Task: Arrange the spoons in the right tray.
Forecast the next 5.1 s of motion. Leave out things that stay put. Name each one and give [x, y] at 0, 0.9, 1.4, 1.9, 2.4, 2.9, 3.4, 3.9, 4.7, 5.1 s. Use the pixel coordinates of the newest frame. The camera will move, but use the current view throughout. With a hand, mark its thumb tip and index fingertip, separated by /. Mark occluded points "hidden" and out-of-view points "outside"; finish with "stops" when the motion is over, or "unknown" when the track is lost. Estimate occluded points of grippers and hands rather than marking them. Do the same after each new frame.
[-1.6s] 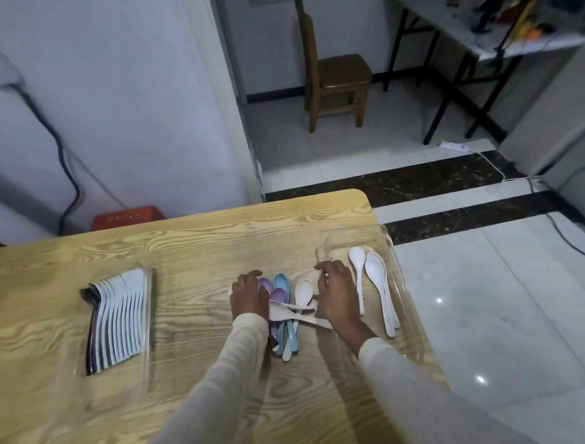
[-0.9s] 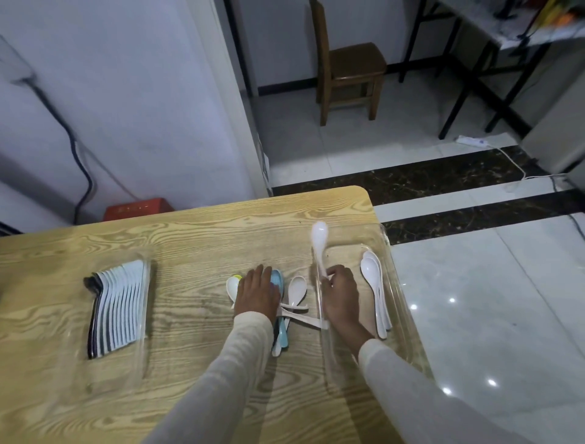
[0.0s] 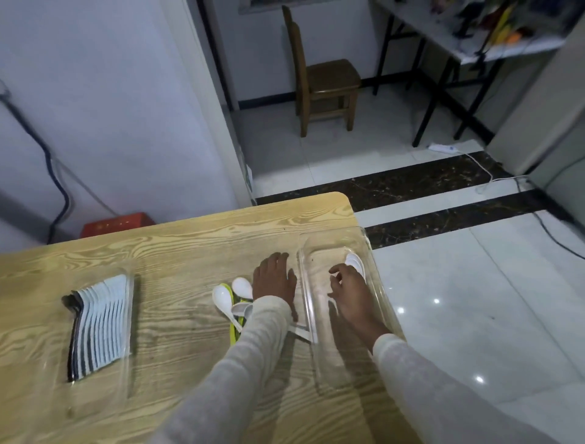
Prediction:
nested white soup spoons: [359, 265] [370, 272] [367, 264] [357, 259] stops
white soup spoon: [300, 332] [300, 332] [300, 332] [300, 332] [264, 315] [251, 308] [279, 263] [291, 254] [337, 257] [343, 255]
white soup spoon: hidden [258, 305] [258, 305] [258, 305] [258, 305] [258, 305] [258, 305] [273, 309] [268, 270] [293, 245]
left hand: [289, 267]/[283, 248] [367, 297]/[355, 281] [365, 283]/[360, 282] [338, 264]/[337, 250] [229, 303]/[221, 283] [222, 319]/[219, 299] [272, 333]/[267, 317] [292, 314]/[284, 309] [269, 290]/[264, 279] [286, 267]/[285, 258]
right hand: [333, 276]/[329, 271] [378, 272]/[373, 256] [375, 272]/[373, 252] [372, 264]/[373, 247] [277, 311]/[272, 305] [277, 308]/[274, 308] [285, 272]/[283, 260] [294, 263]/[291, 264] [335, 265]/[333, 266] [353, 265]/[351, 248]

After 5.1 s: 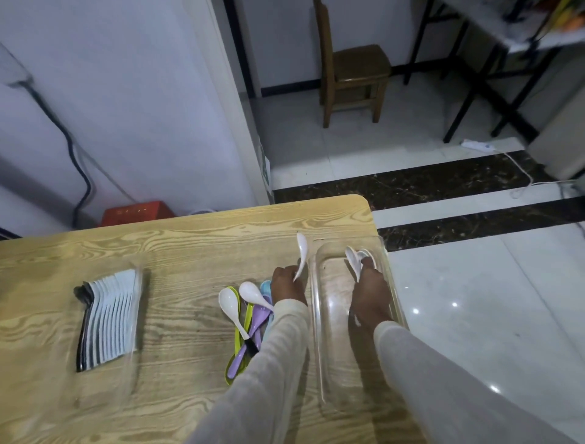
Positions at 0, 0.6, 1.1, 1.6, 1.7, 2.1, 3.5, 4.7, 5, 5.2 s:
white soup spoon: [303, 256] [315, 255] [342, 273] [359, 279] [359, 278] [357, 271] [350, 293] hidden hidden hidden
white soup spoon: [259, 298] [259, 298] [259, 298] [259, 298] [259, 298] [259, 298] [265, 289] [357, 284] [358, 274] [359, 273]
white spoon with black handle tip: [237, 320] [237, 320] [237, 320] [237, 320] [237, 320] [237, 320] [230, 313] [264, 270] [273, 265] [276, 263]
left hand: [294, 278]/[294, 267] [303, 279]/[308, 271] [340, 292]/[330, 290] [298, 290]/[290, 263] [294, 290]/[285, 265] [283, 287]/[276, 264] [250, 326]/[235, 319] [263, 287]/[260, 277] [271, 283]/[269, 274] [272, 283]/[271, 274]
right hand: [367, 280]/[367, 260] [366, 283]/[363, 279] [337, 277]/[334, 282] [365, 281]/[366, 268] [366, 280]/[370, 263] [367, 283]/[362, 277] [272, 309]/[268, 308] [367, 296]/[364, 278] [362, 293]/[357, 288] [362, 290]/[357, 289]

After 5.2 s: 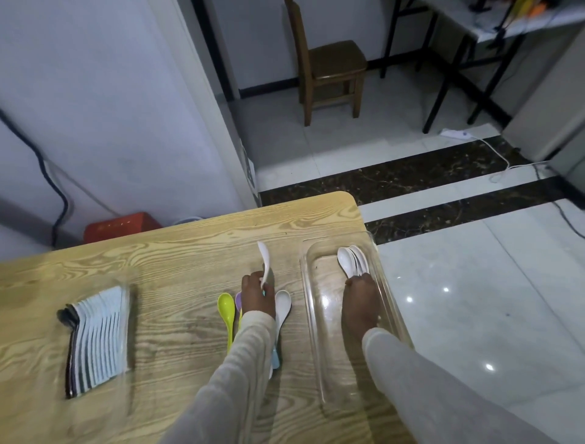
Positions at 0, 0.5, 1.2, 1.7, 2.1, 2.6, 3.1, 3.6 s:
white spoon with black handle tip: [266, 267] [302, 264] [351, 287] [344, 283] [338, 284] stops
white soup spoon: [280, 320] [280, 320] [280, 320] [280, 320] [280, 320] [280, 320] [265, 330] [269, 306]
left hand: [264, 288]/[262, 279] [306, 282]/[301, 279] [277, 308]/[265, 281] [260, 308]/[252, 285] [246, 320]/[239, 306] [235, 353]/[225, 330] [254, 360]/[259, 357] [273, 348]/[262, 336]
right hand: [355, 286]/[350, 285] [304, 264]/[308, 267] [348, 278]/[354, 290] [355, 279]/[360, 267] [323, 271]/[324, 269] [279, 328]/[283, 323] [263, 334]/[276, 332] [274, 313]/[284, 312]

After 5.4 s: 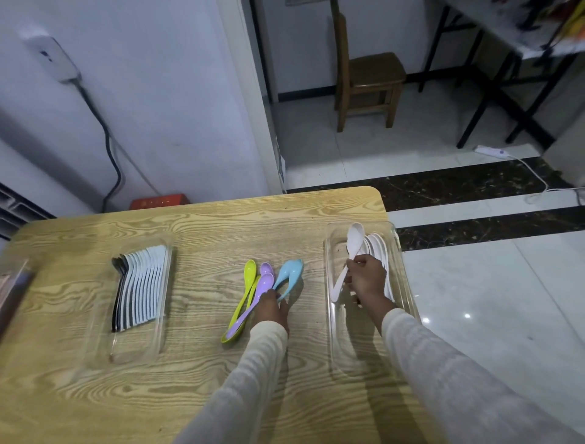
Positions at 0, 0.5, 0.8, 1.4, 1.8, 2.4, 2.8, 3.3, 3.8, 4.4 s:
white soup spoon: [349, 260] [357, 268] [357, 267] [360, 263] [364, 241] hidden hidden hidden hidden hidden
blue plastic spoon: [291, 282] [304, 241] [312, 238] [320, 238] [337, 243] [359, 269] [350, 271] [348, 269] [346, 262] [346, 262]
blue plastic spoon: [280, 278] [280, 278] [280, 278] [280, 278] [280, 278] [280, 278] [280, 278] [280, 278] [280, 278] [267, 286]
left hand: [282, 298]/[277, 296] [297, 253]/[293, 253] [302, 250]/[299, 251] [310, 247]/[309, 248] [326, 264]/[326, 258] [334, 273]/[326, 259] [328, 282]/[317, 258] [333, 282]/[321, 255] [267, 295]/[268, 285] [243, 305]/[241, 290]
right hand: [349, 262]/[349, 264] [360, 273]/[362, 267] [363, 268]/[367, 254] [362, 255]/[365, 255] [336, 239]/[339, 243] [357, 260]/[362, 260] [355, 266]/[357, 262] [351, 260]/[359, 254] [312, 254]/[313, 249] [272, 284]/[278, 290]

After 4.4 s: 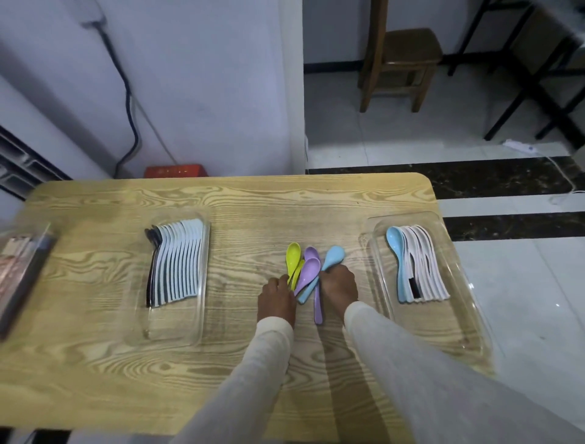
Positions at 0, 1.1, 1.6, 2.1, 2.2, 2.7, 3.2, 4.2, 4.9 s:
blue plastic spoon: [320, 274] [348, 271] [359, 269] [412, 261] [411, 264] [400, 256] [397, 260] hidden [396, 259]
purple plastic spoon: [315, 285] [311, 276] [323, 271] [351, 249] [356, 247] [361, 235] [360, 237] [394, 232] [397, 261]
left hand: [289, 290]/[285, 274] [324, 298]/[308, 277] [315, 295]/[312, 289] [335, 272]/[336, 271] [340, 270]/[338, 270] [343, 259]/[340, 258] [343, 260]/[341, 259] [378, 256]/[369, 258] [346, 263]/[340, 248]
right hand: [320, 270]/[322, 276] [342, 276]/[341, 284] [345, 265]/[352, 258] [401, 257]/[406, 257] [403, 258]/[408, 255] [406, 257]/[405, 254] [401, 263]/[402, 258] [379, 237]/[380, 241] [396, 260]/[393, 255]

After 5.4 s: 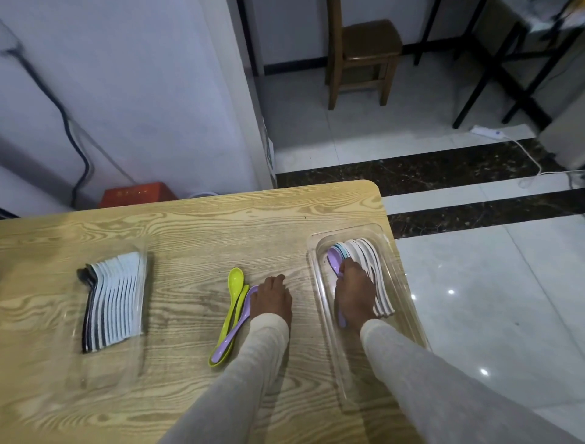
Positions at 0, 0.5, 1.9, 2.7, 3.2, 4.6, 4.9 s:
purple plastic spoon: [236, 327] [236, 327] [251, 326] [261, 319] [299, 280] [334, 281] [333, 285]
lime green plastic spoon: [230, 308] [230, 308] [230, 308] [229, 304] [243, 271] [282, 261] [288, 261]
left hand: [284, 287]/[282, 270] [256, 307]/[249, 283] [250, 322]/[246, 314] [226, 319]/[221, 318] [235, 288]/[232, 286] [274, 276]/[271, 274] [279, 278]/[276, 276]
right hand: [349, 276]/[345, 272] [326, 262]/[324, 261] [259, 310]/[258, 320] [265, 315]/[270, 312] [300, 274]/[304, 273] [337, 278]/[342, 280] [337, 273]/[338, 277]

